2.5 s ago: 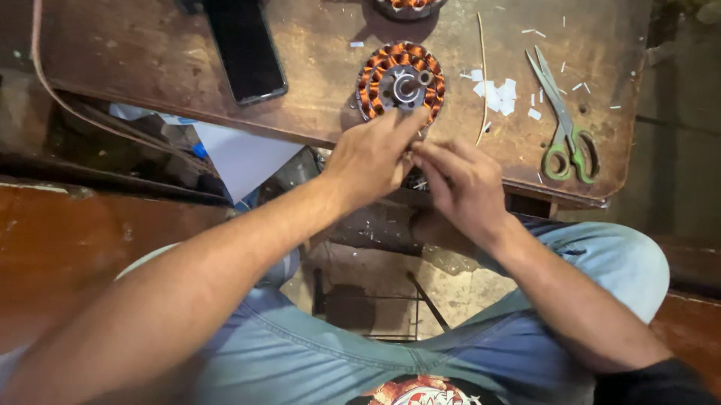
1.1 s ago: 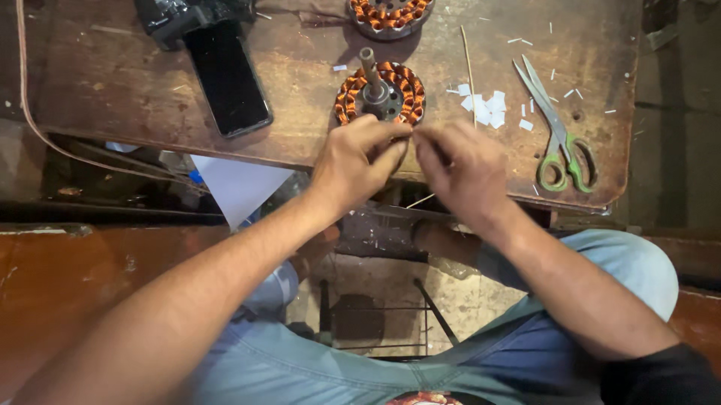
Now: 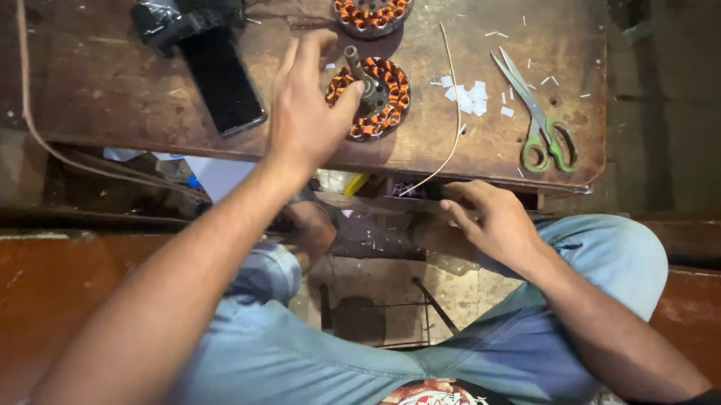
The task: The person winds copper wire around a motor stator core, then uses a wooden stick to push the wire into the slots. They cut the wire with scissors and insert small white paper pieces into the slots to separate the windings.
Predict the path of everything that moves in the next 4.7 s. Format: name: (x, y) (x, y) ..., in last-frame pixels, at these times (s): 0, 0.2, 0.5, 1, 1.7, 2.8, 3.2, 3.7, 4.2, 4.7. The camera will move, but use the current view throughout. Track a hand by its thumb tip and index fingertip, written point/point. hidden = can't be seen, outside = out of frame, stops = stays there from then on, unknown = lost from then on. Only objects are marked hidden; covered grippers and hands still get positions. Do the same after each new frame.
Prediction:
copper-wound stator with bare shaft: (370, 98) (370, 96) (300, 82) (256, 56) stops
copper-wound stator with wrapped shaft tip: (372, 10) (372, 10) (372, 10) (362, 6) (425, 104) (392, 96) stops
green-handled scissors: (537, 117) (537, 117) (537, 117) (537, 117) (531, 125) (454, 246) (462, 226) (451, 253) (452, 252) (448, 233)
long thin beige stick: (458, 118) (458, 118) (458, 118) (458, 118) (458, 118) (468, 129) (472, 137) (456, 138) (437, 127) (493, 137)
left hand: (356, 83)/(332, 38) (371, 73)/(353, 60) (291, 45)/(279, 33) outside (414, 144)/(408, 115) (428, 185)/(428, 168) (423, 193)/(424, 187) (396, 173)/(402, 179) (409, 197)/(408, 202) (409, 200)/(405, 195)
right hand: (444, 206)/(445, 187) (453, 199)/(454, 182) (500, 156)/(503, 143) (546, 159)/(551, 135) (549, 156)/(572, 113) (471, 289)/(418, 253) (481, 257)/(421, 236) (454, 285)/(422, 260) (428, 288)/(435, 242) (445, 274)/(420, 246)

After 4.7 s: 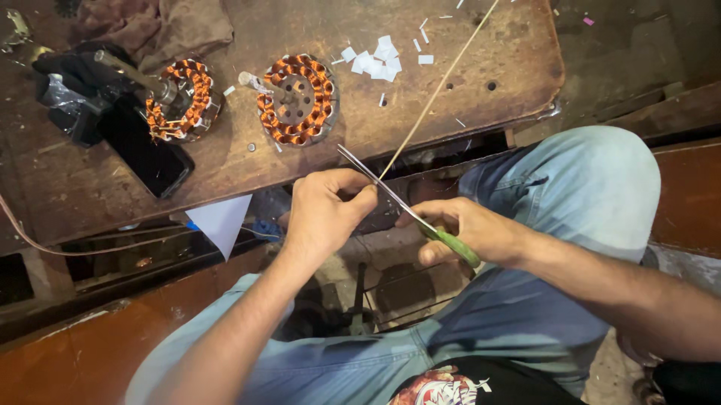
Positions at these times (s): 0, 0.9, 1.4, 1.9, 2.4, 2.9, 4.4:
green-handled scissors: (417, 217) (440, 211) (436, 208) (414, 198) (418, 199) (428, 188) (443, 195)
long thin beige stick: (437, 92) (451, 102) (446, 78) (449, 134) (427, 112) (422, 83) (420, 59)
left hand: (369, 193)/(368, 186) (348, 157)/(355, 156) (369, 167)/(375, 168) (371, 168)/(368, 171) (358, 142)/(353, 146) (368, 141)/(362, 130) (377, 142)/(370, 143)
right hand: (422, 262)/(403, 231) (427, 247)/(415, 212) (422, 253)/(424, 202) (415, 242)/(401, 216) (431, 241)/(406, 217) (426, 206)/(411, 204) (439, 234)/(428, 207)

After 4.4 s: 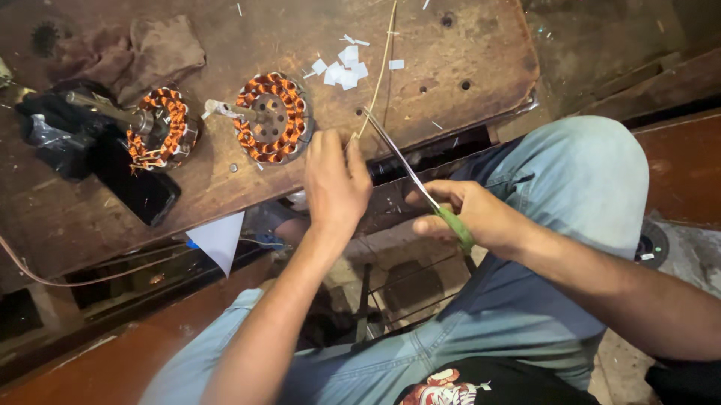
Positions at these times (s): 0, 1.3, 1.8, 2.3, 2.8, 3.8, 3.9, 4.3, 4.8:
green-handled scissors: (424, 192) (419, 151) (417, 67) stops
short beige stick piece: hidden hidden hidden (360, 94) (358, 112) (329, 119) (331, 117) (340, 107) (390, 44)
left hand: (354, 145)/(348, 147) (350, 121)/(348, 115) (358, 143)/(336, 101) (320, 168)/(238, 143) (323, 155)/(276, 127) (307, 143)/(287, 122) (305, 152)/(285, 126) (329, 145)/(279, 100) (338, 112)/(342, 111)
right hand: (421, 230)/(412, 205) (402, 196)/(409, 146) (380, 135)/(379, 102) (351, 105)/(348, 90) (353, 126)/(349, 107) (337, 133)/(328, 114) (324, 137)/(317, 121) (331, 117)/(332, 110) (390, 41)/(386, 38)

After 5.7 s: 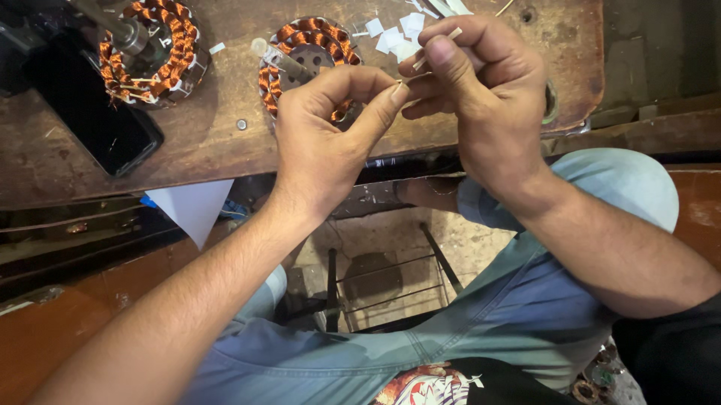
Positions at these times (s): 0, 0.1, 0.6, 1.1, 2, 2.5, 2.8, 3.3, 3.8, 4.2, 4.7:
short beige stick piece: (437, 48) (437, 48) (432, 52) (422, 60) hidden hidden hidden hidden hidden hidden hidden
short beige stick piece: (373, 92) (373, 92) (373, 92) (373, 92) (373, 92) (373, 92) (373, 92) (388, 75) (403, 56) (323, 102) (341, 146)
left hand: (398, 95)/(393, 92) (398, 97)/(393, 93) (397, 96)/(392, 93) (392, 101)/(376, 72) (381, 103)/(370, 86) (283, 6)/outside (294, 26)/(289, 15) (163, 39)/(194, 56) (343, 124)/(321, 91) (323, 138)/(321, 129) (335, 165)/(323, 115)
right hand: (442, 45)/(427, 48) (442, 45)/(426, 45) (435, 48)/(419, 45) (427, 59)/(413, 53) (369, 107)/(367, 92) (421, 74)/(403, 66) (419, 77)/(399, 68) (420, 75)/(407, 69) (421, 63)/(415, 56) (343, 116)/(339, 97) (362, 140)/(355, 130)

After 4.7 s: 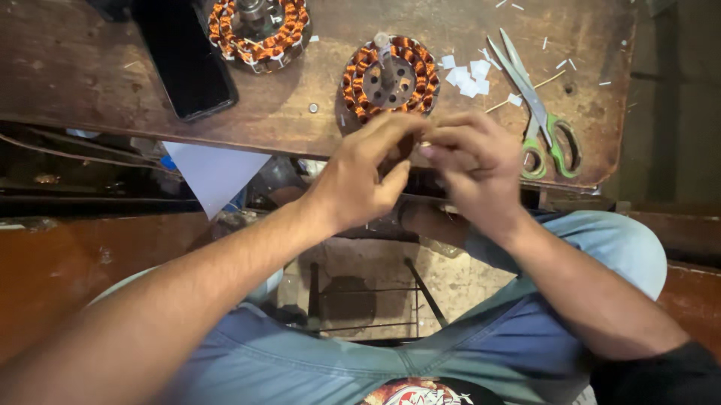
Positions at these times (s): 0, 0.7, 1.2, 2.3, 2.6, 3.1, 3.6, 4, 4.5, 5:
short beige stick piece: (426, 144) (501, 98) (498, 100) (480, 112) (474, 114) (460, 119) (463, 116) (468, 115) (451, 126) (456, 119)
left hand: (413, 159)/(423, 113) (451, 136)/(445, 137) (449, 138)/(443, 138) (447, 141)/(442, 136) (448, 138)/(445, 132) (426, 142)/(425, 131) (431, 143)/(431, 132) (435, 140)/(439, 131) (436, 149)/(442, 79) (425, 141)/(422, 122)
right hand: (428, 147)/(427, 137) (508, 105)/(493, 96) (505, 103)/(494, 97) (486, 117)/(476, 113) (479, 119)/(470, 115) (466, 124)/(459, 115) (465, 122)/(457, 115) (473, 120)/(465, 115) (454, 131)/(447, 121) (452, 126)/(449, 115)

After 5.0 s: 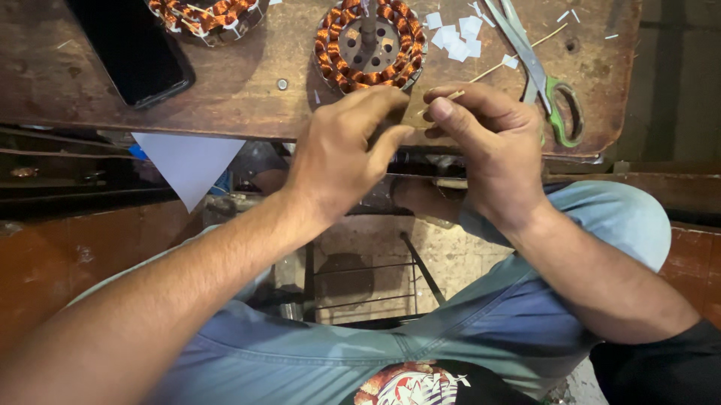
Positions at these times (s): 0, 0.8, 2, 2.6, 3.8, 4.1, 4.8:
short beige stick piece: hidden hidden (514, 56) (501, 64) hidden hidden hidden
left hand: (408, 128)/(403, 106) (342, 22)/(341, 25) (450, 102)/(441, 98) (452, 106)/(442, 106) (430, 61)/(425, 59) (382, 84)/(366, 92) (412, 122)/(417, 123)
right hand: (438, 109)/(434, 96) (413, 100)/(412, 80) (518, 59)/(507, 51) (509, 68)/(492, 66) (395, 86)/(397, 67) (456, 76)/(475, 39) (437, 114)/(432, 101)

